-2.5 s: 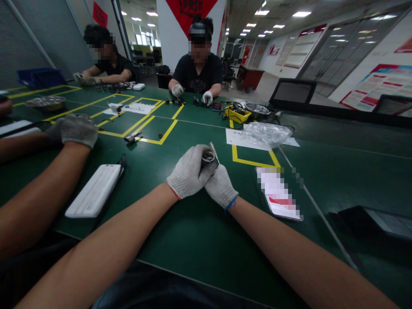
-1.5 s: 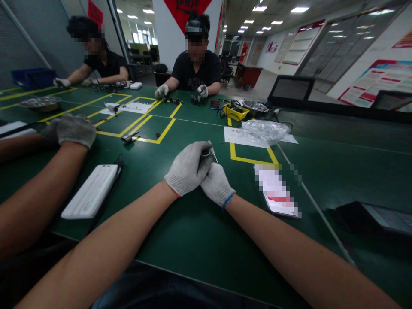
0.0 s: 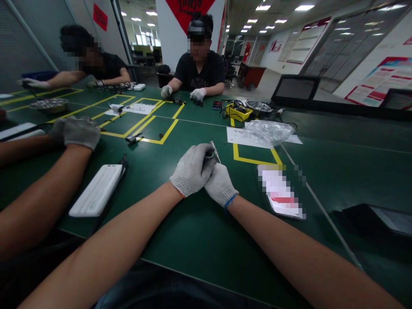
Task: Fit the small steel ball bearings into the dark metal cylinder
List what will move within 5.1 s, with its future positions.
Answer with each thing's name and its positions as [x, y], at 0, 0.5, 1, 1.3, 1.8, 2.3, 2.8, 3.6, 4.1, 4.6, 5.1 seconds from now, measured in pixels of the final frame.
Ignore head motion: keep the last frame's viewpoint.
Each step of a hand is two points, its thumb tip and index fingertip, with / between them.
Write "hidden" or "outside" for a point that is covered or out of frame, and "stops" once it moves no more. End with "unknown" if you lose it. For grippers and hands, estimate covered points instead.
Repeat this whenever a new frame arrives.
dark metal cylinder with shaft: [209, 155] [208, 156] [202, 153] [204, 153] [207, 154] [208, 153] [208, 153] [207, 154] [186, 150] stops
left hand: [211, 159]/[213, 151] [210, 159]/[212, 152] [206, 156]/[207, 148] [207, 156]/[208, 149] [210, 158]/[212, 150] [211, 156]/[212, 150] [210, 157]/[212, 149] [209, 158]/[210, 149] [185, 154]/[189, 141] [188, 156]/[190, 149] [191, 154]/[186, 153]
right hand: [196, 170]/[193, 170] [195, 170]/[193, 169] [197, 171]/[196, 173] [197, 170]/[195, 172] [197, 169]/[195, 170] [198, 168]/[195, 168] [198, 166]/[196, 167] [198, 165]/[199, 166] [201, 161]/[204, 149] stops

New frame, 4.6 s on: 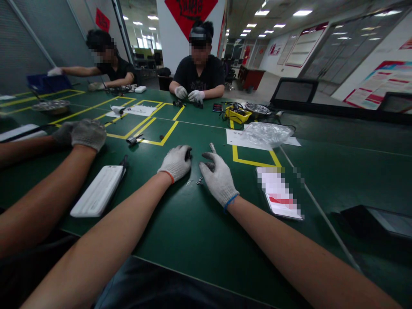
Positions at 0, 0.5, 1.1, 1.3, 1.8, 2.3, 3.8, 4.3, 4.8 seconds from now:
dark metal cylinder with shaft: [188, 154] [187, 152] [187, 149] [187, 141] [185, 128] [178, 118] hidden hidden hidden
left hand: [188, 157]/[191, 150] [191, 155]/[187, 154] [193, 159]/[189, 152] [193, 158]/[190, 150] [194, 158]/[190, 154] [194, 158]/[190, 154] [193, 159]/[190, 154] [163, 145]/[157, 142] [157, 142]/[144, 137]
right hand: [200, 164]/[201, 155] [201, 163]/[203, 154] [201, 163]/[201, 155] [200, 163]/[201, 156] [200, 162]/[198, 158] [199, 163]/[197, 161] [198, 164]/[195, 163] stops

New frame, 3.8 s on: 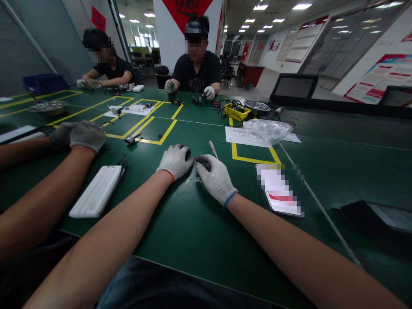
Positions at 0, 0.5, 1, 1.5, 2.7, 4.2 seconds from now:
dark metal cylinder with shaft: [130, 141] [130, 141] hidden hidden [172, 138] [203, 156]
left hand: [192, 157]/[189, 153] [161, 145]/[155, 141] [155, 141]/[142, 137] [158, 138]/[143, 138] [177, 142]/[177, 139] [210, 162]/[206, 147]
right hand: [197, 163]/[194, 162] [195, 164]/[193, 162] [195, 164]/[193, 161] [195, 163]/[192, 162] [194, 164]/[192, 162] [203, 165]/[198, 154]

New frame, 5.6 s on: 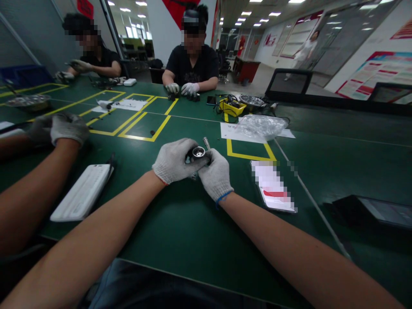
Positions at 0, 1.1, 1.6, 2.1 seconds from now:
dark metal cylinder with shaft: [198, 154] [208, 155] [207, 157] [205, 158]
small steel ball bearing: hidden [194, 178] [199, 150] [205, 157]
left hand: [204, 159]/[196, 154] [193, 175]/[196, 174] [198, 152]/[200, 147] [205, 159]/[206, 157]

